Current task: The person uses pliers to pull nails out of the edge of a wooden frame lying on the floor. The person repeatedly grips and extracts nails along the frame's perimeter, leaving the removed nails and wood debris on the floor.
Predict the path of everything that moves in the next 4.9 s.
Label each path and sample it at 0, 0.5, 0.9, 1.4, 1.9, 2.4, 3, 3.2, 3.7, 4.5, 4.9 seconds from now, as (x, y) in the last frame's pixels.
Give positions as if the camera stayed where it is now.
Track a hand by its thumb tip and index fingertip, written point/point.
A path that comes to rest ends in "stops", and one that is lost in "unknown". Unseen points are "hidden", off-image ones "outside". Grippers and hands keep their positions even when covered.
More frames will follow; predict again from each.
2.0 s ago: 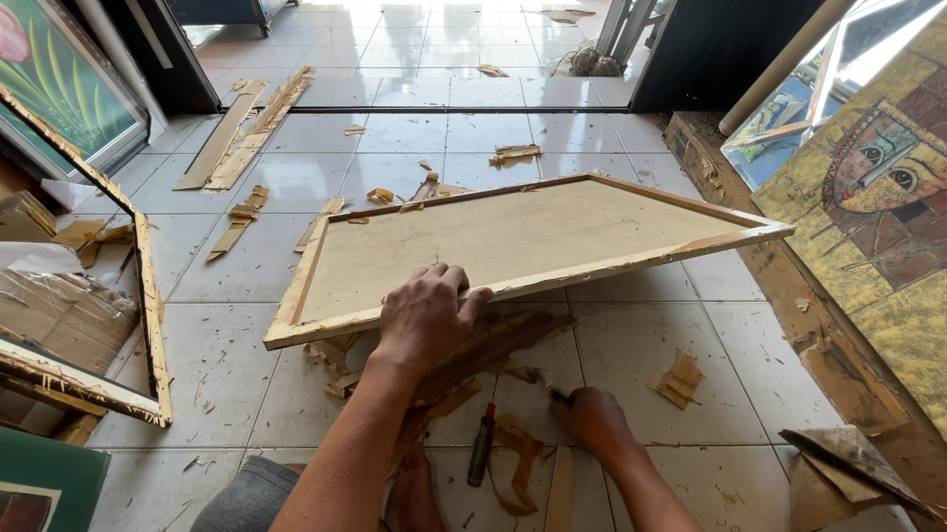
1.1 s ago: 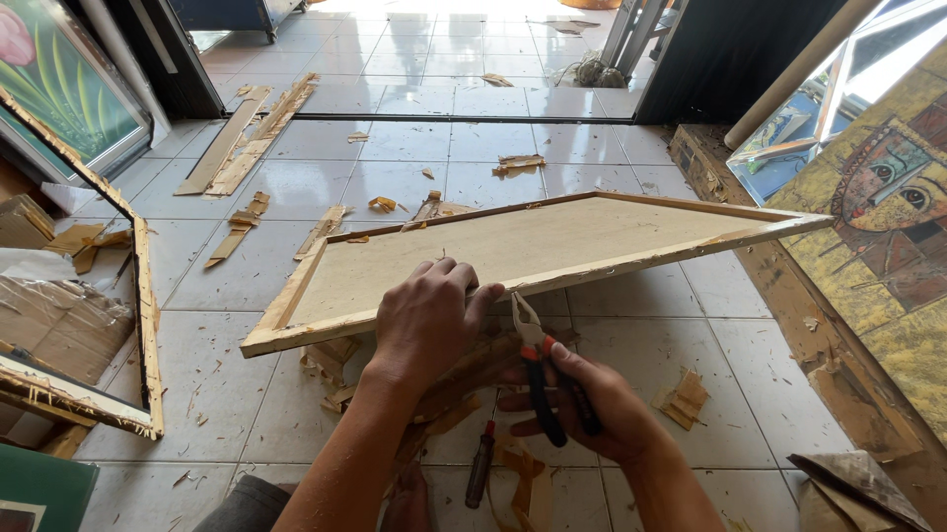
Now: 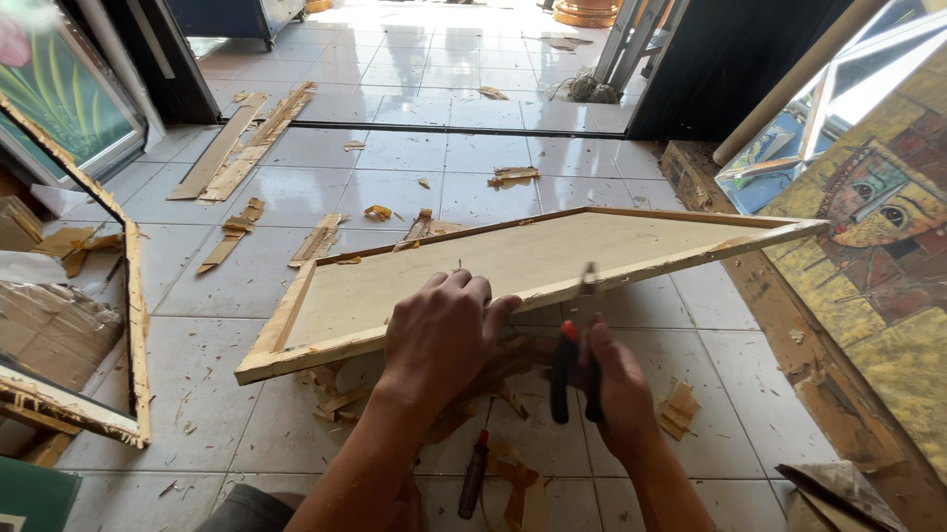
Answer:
wooden frame with beige backing panel: (500, 269) (500, 271) (499, 269) (498, 267) (485, 268) (477, 270) (466, 270) (465, 270) (461, 268) (463, 275) (463, 276)
pliers with black and orange handles: (580, 340) (533, 365) (543, 374) (544, 377) (538, 374) (569, 357) (566, 366) (567, 361) (579, 341) (513, 338) (507, 329)
left hand: (516, 302)/(480, 313) (510, 302)/(477, 313) (501, 302)/(470, 313) (504, 298)/(471, 307) (509, 301)/(475, 307) (516, 313)/(489, 314) (514, 308)/(486, 312) (514, 307)/(487, 310) (515, 306)/(486, 306) (503, 291)/(470, 300) (498, 289)/(467, 300)
right hand: (598, 325)/(558, 335) (548, 347)/(521, 367) (553, 351)/(516, 377) (559, 351)/(550, 395) (549, 345)/(545, 381) (559, 350)/(583, 391) (564, 332)/(586, 366) (564, 328)/(583, 362) (580, 311)/(575, 340) (542, 312)/(510, 351) (537, 302)/(517, 356)

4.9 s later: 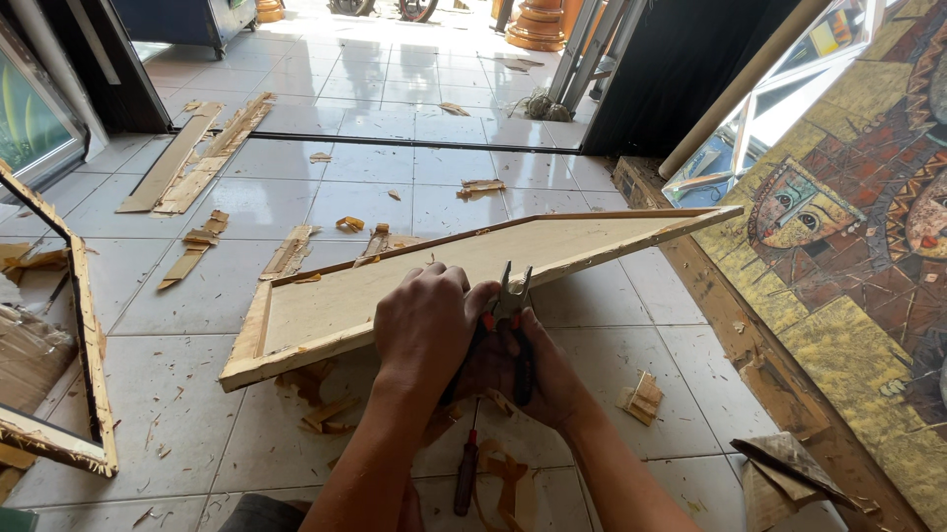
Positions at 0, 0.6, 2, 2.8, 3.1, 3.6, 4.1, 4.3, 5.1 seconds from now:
pliers with black and orange handles: (502, 327) (503, 331) (527, 330) (505, 331) (506, 324) (519, 357) (493, 342) (490, 343) (485, 341)
left hand: (493, 289)/(462, 301) (491, 292)/(462, 303) (498, 293)/(468, 302) (495, 291)/(463, 299) (486, 291)/(460, 299) (487, 292)/(459, 302) (496, 293)/(453, 306) (491, 285)/(449, 307) (485, 280)/(439, 311)
right hand: (528, 300)/(512, 351) (517, 306)/(506, 346) (506, 311)/(517, 342) (507, 296)/(504, 314) (482, 303)/(499, 329) (529, 312)/(509, 344) (494, 299)/(502, 335) (497, 332)/(503, 342) (490, 351)/(465, 358)

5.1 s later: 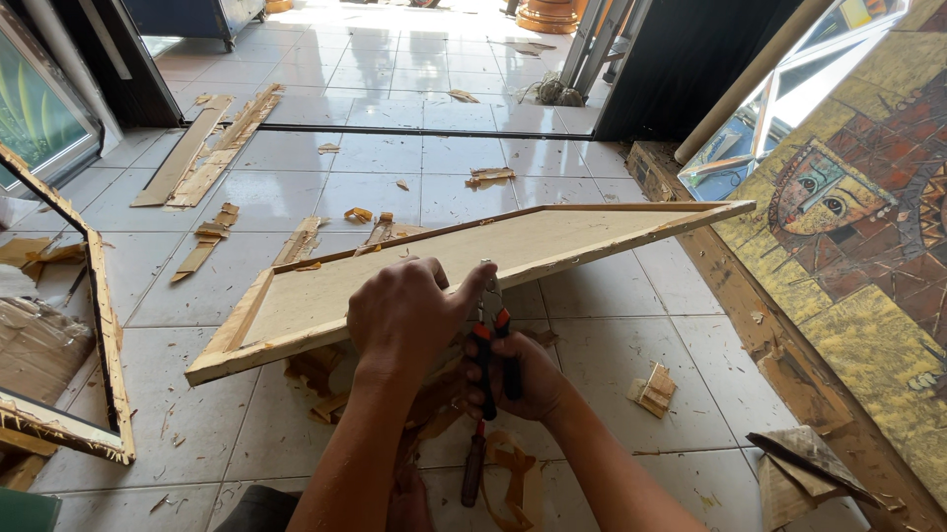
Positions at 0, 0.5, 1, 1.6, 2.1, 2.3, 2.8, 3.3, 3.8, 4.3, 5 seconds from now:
left hand: (488, 273)/(442, 304) (467, 248)/(438, 306) (457, 240)/(436, 299) (457, 248)/(433, 302) (464, 251)/(436, 304) (466, 253)/(434, 305) (465, 258)/(435, 305) (472, 260)/(434, 306) (472, 251)/(437, 307) stops
right hand: (497, 344)/(471, 351) (489, 346)/(473, 344) (494, 352)/(468, 350) (488, 312)/(468, 335) (481, 325)/(485, 364) (473, 323)/(465, 361) (489, 320)/(467, 353) (487, 317)/(478, 347) (497, 320)/(488, 347) (494, 310)/(478, 343) (498, 317)/(482, 356)

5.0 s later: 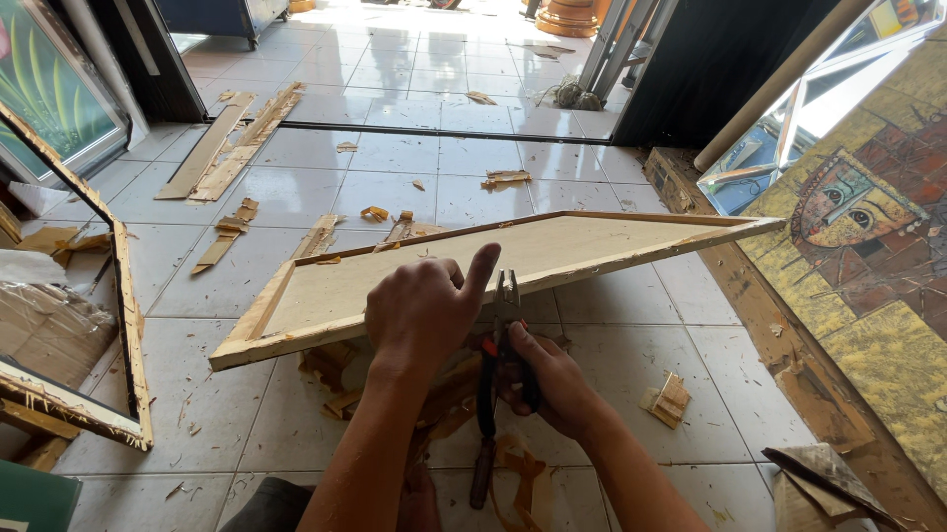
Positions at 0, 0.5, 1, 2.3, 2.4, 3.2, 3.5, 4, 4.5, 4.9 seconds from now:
wooden frame with beige backing panel: (478, 270) (480, 268) (485, 270) (492, 291) (490, 289) (498, 276) (507, 263) (504, 266) (502, 269) (495, 266)
pliers with black and orange handles: (503, 344) (505, 340) (558, 356) (564, 416) (559, 419) (567, 375) (570, 339) (555, 346) (580, 349) (547, 346)
left hand: (490, 248)/(461, 306) (490, 246)/(462, 306) (499, 311)/(464, 295) (490, 365)/(488, 352) (490, 374)/(491, 361) (494, 337)/(496, 321) (498, 293)/(500, 281) (510, 292)/(496, 292) (516, 298)/(498, 297) (501, 303)/(494, 291)
right hand: (513, 320)/(496, 358) (509, 314)/(496, 352) (550, 346)/(540, 358) (557, 431)/(575, 416) (553, 439)/(572, 418) (564, 386)/(577, 368) (565, 372)/(577, 322) (553, 371)/(559, 322) (580, 375)/(594, 327) (551, 366)/(551, 319)

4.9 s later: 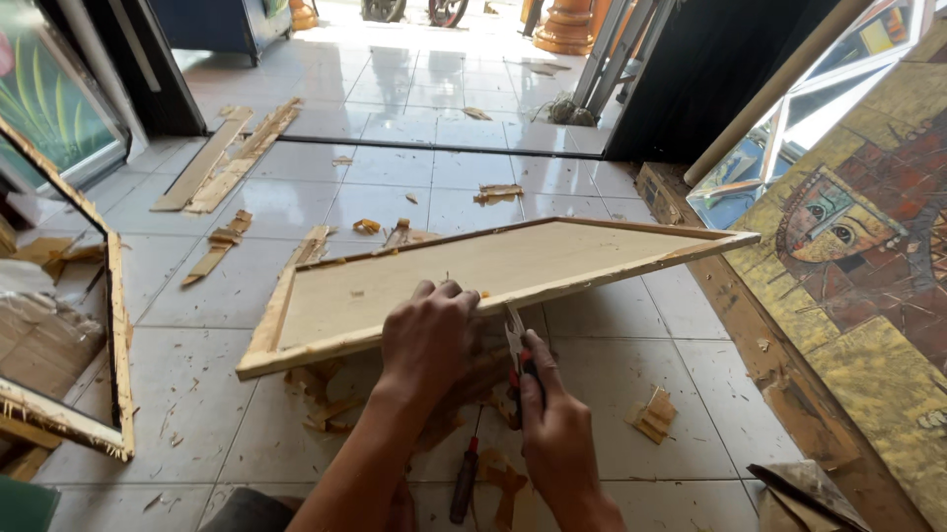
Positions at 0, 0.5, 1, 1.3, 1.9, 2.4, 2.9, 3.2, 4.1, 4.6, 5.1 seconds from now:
wooden frame with beige backing panel: (475, 279) (469, 273) (465, 275) (464, 274) (463, 275) (448, 274) (452, 293) (460, 291) (456, 284) (465, 287) (465, 290)
pliers with black and orange handles: (521, 359) (536, 459) (509, 465) (509, 465) (509, 465) (509, 465) (509, 465) (511, 466) (529, 404) (540, 374) (531, 387)
left hand: (480, 316)/(474, 304) (470, 306)/(464, 301) (469, 314)/(473, 301) (468, 312)/(474, 297) (478, 308)/(486, 297) (471, 314)/(455, 280) (479, 330)/(475, 306) (498, 327)/(487, 323) (481, 320)/(472, 303) (498, 318)/(483, 306) (493, 318)/(477, 302)
right hand: (528, 380)/(530, 333) (535, 443)/(533, 449) (497, 299)/(492, 285) (498, 292)/(500, 293) (513, 296)/(512, 292) (509, 285)/(505, 281) (515, 421)/(523, 428) (485, 490)/(510, 432) (542, 370)/(534, 414) (547, 353)/(501, 366) (537, 362)/(528, 409)

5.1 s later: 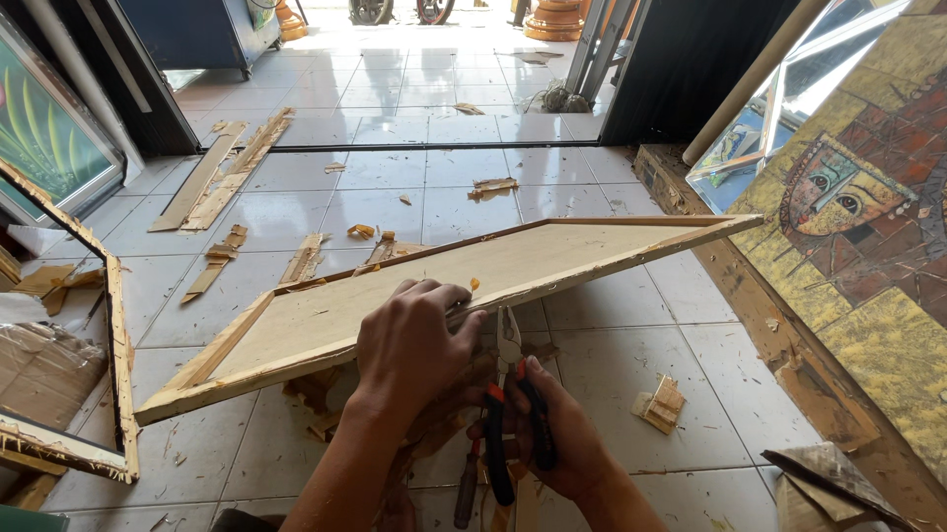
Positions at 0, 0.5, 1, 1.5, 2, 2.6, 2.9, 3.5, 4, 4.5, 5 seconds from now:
wooden frame with beige backing panel: (451, 290) (449, 289) (449, 289) (455, 291) (458, 294) (462, 297) (462, 298) (467, 301) (471, 298) (465, 297) (474, 297)
pliers with black and orange handles: (511, 387) (513, 388) (518, 388) (534, 360) (531, 372) (525, 370) (526, 372) (536, 375) (537, 375) (536, 382) (553, 392)
left hand: (481, 316)/(465, 301) (484, 308)/(454, 302) (483, 309)/(455, 302) (485, 311)/(456, 305) (495, 316)/(464, 309) (498, 320)/(467, 314) (495, 322)/(463, 313) (491, 328)/(463, 318) stops
right hand: (530, 358)/(523, 407) (531, 361)/(492, 382) (536, 351)/(529, 404) (521, 370)/(525, 390) (551, 345)/(537, 391) (541, 345)/(495, 341) (548, 346)/(497, 356) (552, 342)/(507, 380) (557, 339)/(508, 369) (553, 330)/(541, 380) (563, 333)/(536, 375)

